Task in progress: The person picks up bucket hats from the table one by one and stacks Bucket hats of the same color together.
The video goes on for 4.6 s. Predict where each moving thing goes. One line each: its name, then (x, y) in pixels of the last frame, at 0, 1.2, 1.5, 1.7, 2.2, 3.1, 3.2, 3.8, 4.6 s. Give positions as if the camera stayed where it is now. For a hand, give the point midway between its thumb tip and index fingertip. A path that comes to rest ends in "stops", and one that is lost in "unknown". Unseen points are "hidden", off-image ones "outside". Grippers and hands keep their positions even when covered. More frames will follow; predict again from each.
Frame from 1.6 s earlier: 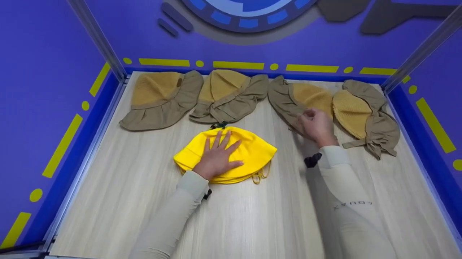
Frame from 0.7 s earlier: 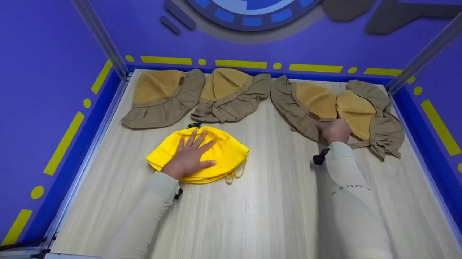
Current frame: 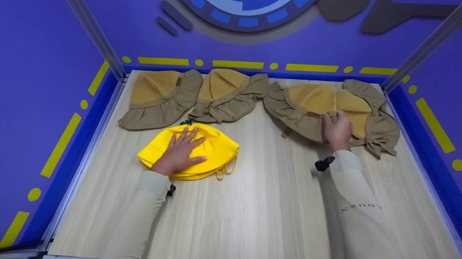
tan bucket hat with khaki brim: (306, 111) (308, 128) (300, 143) (300, 144) (303, 136) (290, 145) (288, 146) stops
left hand: (209, 150) (246, 133) (259, 133) (262, 140) (264, 133) (256, 137) (254, 140) (269, 141) (295, 154)
right hand: (329, 117) (346, 128) (341, 138) (342, 139) (344, 132) (324, 145) (319, 147) (315, 142) (342, 127)

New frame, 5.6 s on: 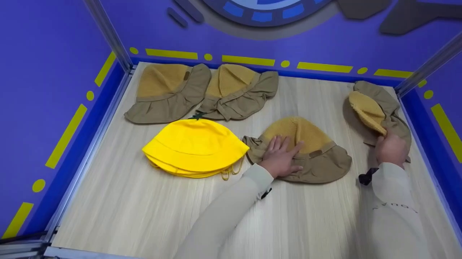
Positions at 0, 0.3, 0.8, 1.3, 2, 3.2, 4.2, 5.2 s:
tan bucket hat with khaki brim: (378, 117) (382, 108) (383, 101) (368, 109) (350, 127) (323, 141) (306, 147) (306, 149)
right hand: (384, 134) (400, 127) (405, 123) (397, 132) (383, 142) (354, 133) (333, 143) (290, 145)

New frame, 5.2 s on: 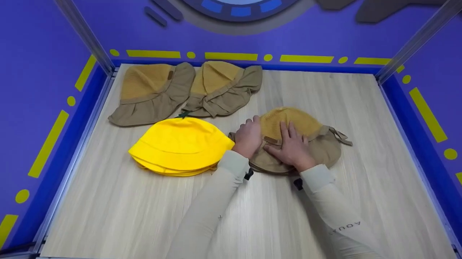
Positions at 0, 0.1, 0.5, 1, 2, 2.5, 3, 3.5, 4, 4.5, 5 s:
tan bucket hat with khaki brim: (222, 89) (222, 89) (222, 89) (222, 89) (227, 90) (229, 87) (241, 74) (251, 92) (267, 109) (286, 100) (295, 112)
left hand: (261, 130) (260, 130) (252, 120) (213, 97) (205, 99) (211, 86) (227, 76) (236, 96) (260, 108) (266, 105) (229, 107)

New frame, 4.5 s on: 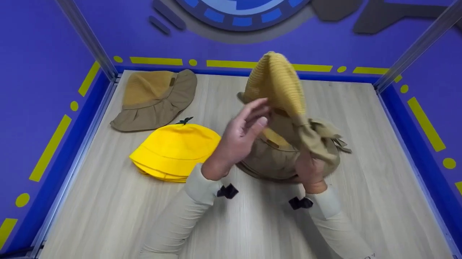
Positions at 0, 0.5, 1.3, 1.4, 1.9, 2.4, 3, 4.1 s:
tan bucket hat with khaki brim: (287, 108) (295, 120) (293, 120) (293, 120) (299, 128) (294, 141) (289, 143) (290, 144)
left hand: (266, 113) (230, 114) (230, 123) (232, 124) (251, 128) (255, 136) (249, 146) (216, 124)
right hand: (305, 137) (316, 137) (352, 135) (353, 135) (357, 130) (345, 141) (333, 146) (275, 151)

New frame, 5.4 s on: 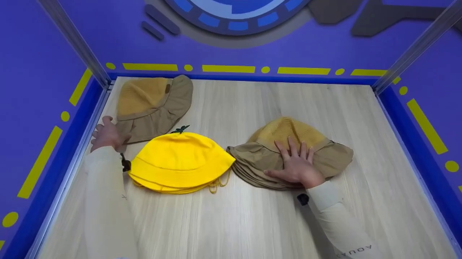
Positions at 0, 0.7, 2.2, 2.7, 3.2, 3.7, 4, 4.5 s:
tan bucket hat with khaki brim: (150, 109) (150, 108) (230, 107) (272, 134) (285, 127) (300, 141) (298, 148) (295, 148)
left hand: (125, 130) (128, 125) (187, 125) (209, 139) (226, 132) (249, 133) (250, 146) (249, 148)

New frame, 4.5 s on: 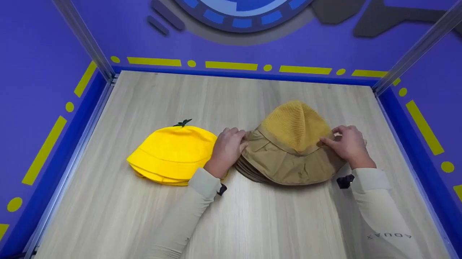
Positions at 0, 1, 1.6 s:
stack of yellow bucket hats: (179, 155) (188, 142) (194, 127)
left hand: (249, 143) (214, 138) (219, 125)
right hand: (328, 139) (284, 145) unknown

